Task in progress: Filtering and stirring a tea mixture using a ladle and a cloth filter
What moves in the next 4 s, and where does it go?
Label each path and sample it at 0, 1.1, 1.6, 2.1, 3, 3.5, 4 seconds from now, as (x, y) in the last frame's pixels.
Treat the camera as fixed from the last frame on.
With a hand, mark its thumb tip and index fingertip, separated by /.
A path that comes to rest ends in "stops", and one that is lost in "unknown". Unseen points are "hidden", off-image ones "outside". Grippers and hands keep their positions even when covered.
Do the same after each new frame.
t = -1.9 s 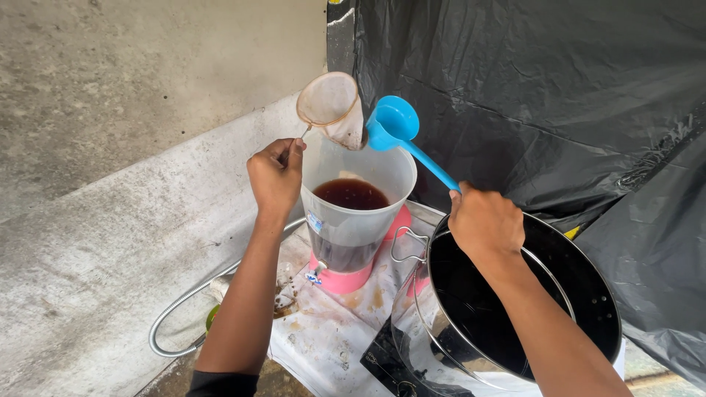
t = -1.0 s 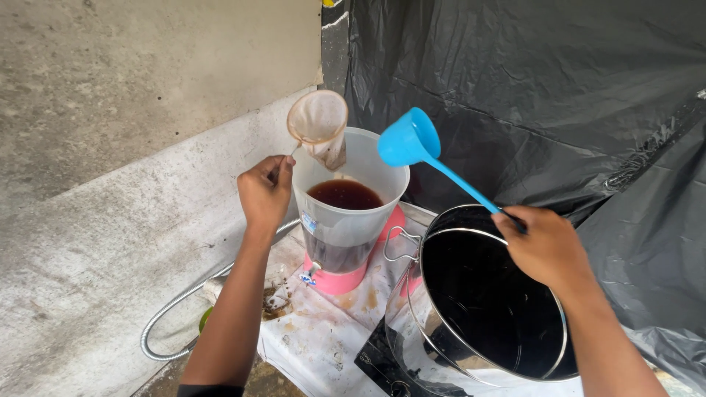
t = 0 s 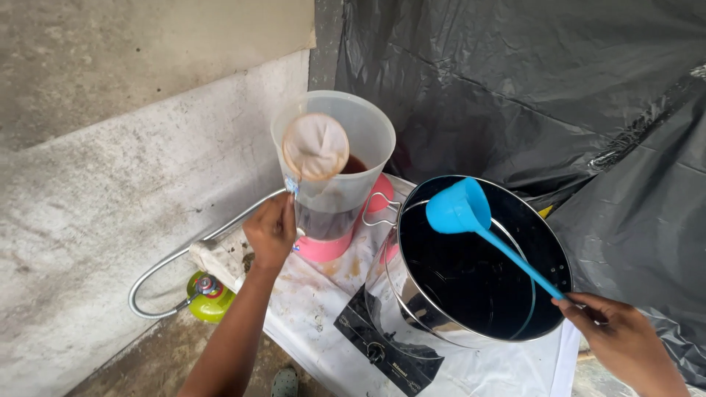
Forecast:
blue plastic ladle: (478, 227) (463, 262) (462, 245) (472, 247) (463, 268) (459, 255) (450, 249)
cloth filter with wire handle: (316, 151) (324, 111) (317, 105) (316, 113) (327, 113) (327, 107) (337, 102)
left hand: (288, 199)/(291, 208) (288, 141)/(280, 174) (283, 134)/(288, 147) (282, 138)/(289, 148) (294, 144)/(299, 147) (293, 135)/(297, 139) (302, 125)/(305, 130)
right hand: (560, 302)/(558, 307) (517, 310)/(521, 300) (528, 305)/(530, 304) (532, 307)/(533, 297) (507, 284)/(501, 292) (499, 273)/(491, 280) (484, 272)/(475, 279)

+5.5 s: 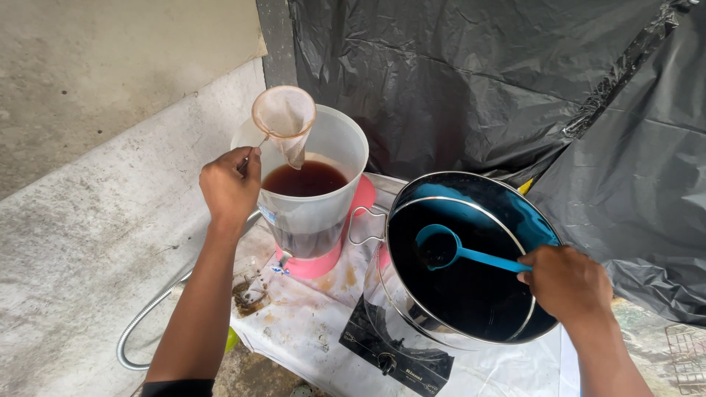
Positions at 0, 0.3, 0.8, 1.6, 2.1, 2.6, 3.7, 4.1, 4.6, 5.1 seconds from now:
blue plastic ladle: (459, 251) (460, 248) (459, 245) (488, 194) (396, 121) (335, 111) (353, 85) (386, 98) (377, 138) (348, 155)
cloth filter with wire handle: (285, 122) (291, 120) (292, 122) (296, 131) (294, 150) (289, 145) (294, 125) (292, 108) (271, 105) (282, 97)
left hand: (252, 151)/(252, 174) (258, 150)/(256, 175) (260, 151)/(253, 178) (263, 160)/(267, 170) (267, 175)/(259, 193) (266, 175)/(262, 190) (267, 155)/(265, 169) (260, 143)/(263, 154) (237, 144)/(240, 144) (247, 135)/(252, 136)
right hand: (524, 275)/(518, 264) (519, 273)/(516, 273) (523, 289)/(523, 273) (609, 263)/(617, 245) (487, 167)/(493, 152) (413, 163)/(416, 145) (432, 162)/(439, 144) (459, 170)/(461, 168) (453, 199)/(450, 205) (426, 185)/(431, 206)

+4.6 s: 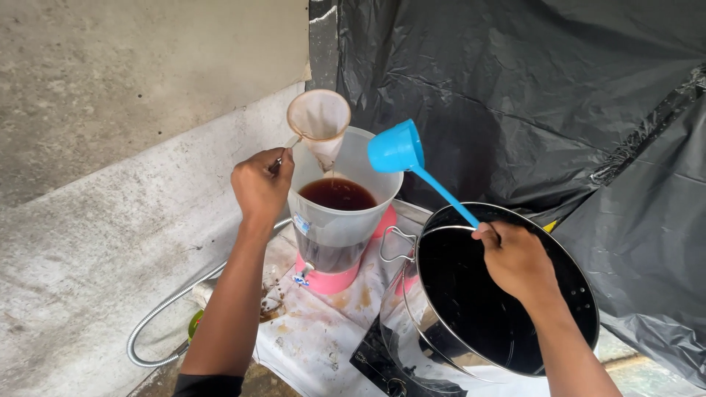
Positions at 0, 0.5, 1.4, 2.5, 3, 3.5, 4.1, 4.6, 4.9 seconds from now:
blue plastic ladle: (414, 165) (385, 178) (364, 174) (370, 159) (380, 155) stops
cloth filter with wire handle: (320, 126) (332, 120) (340, 118) (334, 124) (332, 124) (333, 128) (335, 131) stops
left hand: (284, 157)/(287, 158) (295, 150)/(300, 152) (303, 147)/(308, 152) (292, 154)/(298, 157) (291, 155)/(297, 157) (293, 157)/(300, 161) (298, 160)/(304, 162) stops
right hand: (483, 229)/(477, 236) (457, 214)/(458, 234) (430, 203)/(433, 218) (435, 202)/(427, 220) (443, 202)/(434, 218) (445, 203)/(437, 218) stops

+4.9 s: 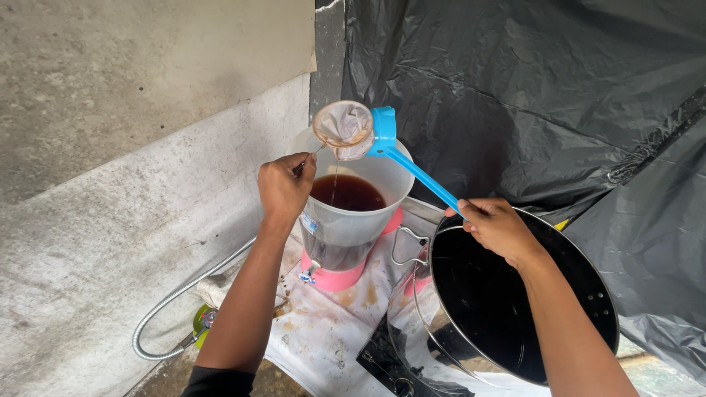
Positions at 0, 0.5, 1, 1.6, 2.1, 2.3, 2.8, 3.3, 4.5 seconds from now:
blue plastic ladle: (389, 150) (392, 148) (395, 150) (387, 165) (396, 150) (399, 154) (381, 148) (391, 170) (352, 184)
cloth filter with wire handle: (343, 130) (342, 118) (322, 123) (314, 137) (321, 158) (320, 159) (319, 135) (328, 119) (285, 112)
left hand: (306, 160)/(311, 161) (303, 151)/(308, 152) (281, 157)/(287, 160) (278, 176)/(285, 177) (290, 198)/(295, 196) (292, 201)/(296, 199) (286, 179)/(292, 179) (290, 161)/(298, 161) (245, 171)/(250, 170)
right hand: (460, 203)/(453, 220) (453, 202)/(454, 208) (456, 206)/(458, 204) (457, 233)/(456, 220) (465, 231)/(466, 221) (466, 237)/(465, 226) (458, 251)/(453, 239) (449, 237)/(448, 229) (386, 216)/(412, 190)

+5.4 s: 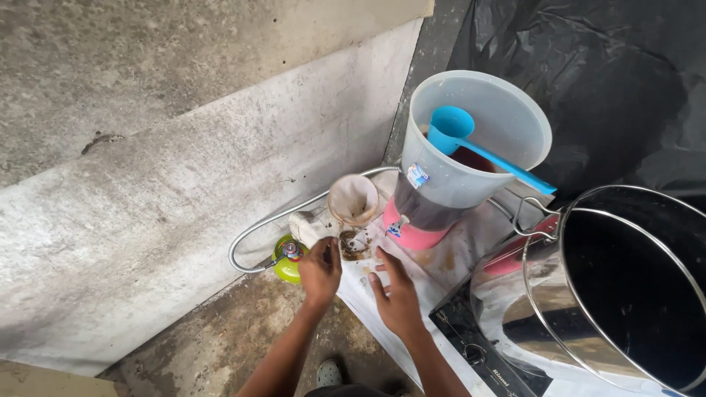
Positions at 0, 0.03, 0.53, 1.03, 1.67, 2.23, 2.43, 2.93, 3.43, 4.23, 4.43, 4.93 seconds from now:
cloth filter with wire handle: (353, 203) (355, 209) (347, 235) (343, 224) (350, 222) (346, 224) (348, 226) (350, 223) (342, 216) (350, 226) (350, 228) (337, 221)
left hand: (333, 240)/(336, 240) (335, 244)/(337, 244) (335, 267)/(335, 266) (329, 255)/(331, 255) (337, 250)/(340, 260) (347, 259)/(355, 270) (346, 260)/(354, 271) (335, 262)/(339, 263) (330, 253)/(333, 268) (328, 266)/(333, 274) (327, 268)/(331, 275) (319, 263)/(319, 265)
right hand: (372, 274)/(376, 249) (366, 274)/(372, 248) (341, 280)/(337, 264) (339, 288)/(331, 284) (340, 281)/(332, 284) (350, 249)/(328, 253) (345, 251)/(338, 257) (337, 245)/(335, 256) (335, 246)/(314, 253) (374, 228)/(371, 245) (370, 232)/(375, 242) (361, 220)/(358, 218)

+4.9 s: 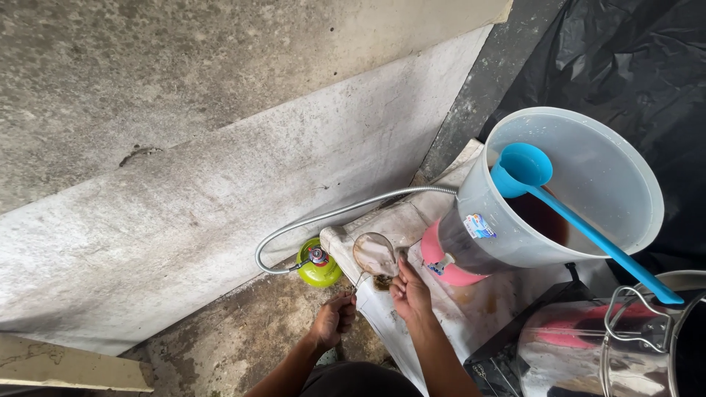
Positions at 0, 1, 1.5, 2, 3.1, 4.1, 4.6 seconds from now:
cloth filter with wire handle: (375, 256) (397, 266) (392, 263) (389, 256) (409, 253) (400, 255) (405, 252)
left hand: (351, 299)/(351, 303) (369, 306)/(369, 309) (376, 306)/(373, 313) (362, 315)/(367, 322) (365, 323)/(358, 311) (370, 327)/(365, 314) (366, 317)/(362, 302)
right hand: (402, 258)/(398, 255) (396, 285)/(405, 287) (377, 297)/(367, 296) (391, 290)/(386, 300) (410, 289)/(402, 298) stops

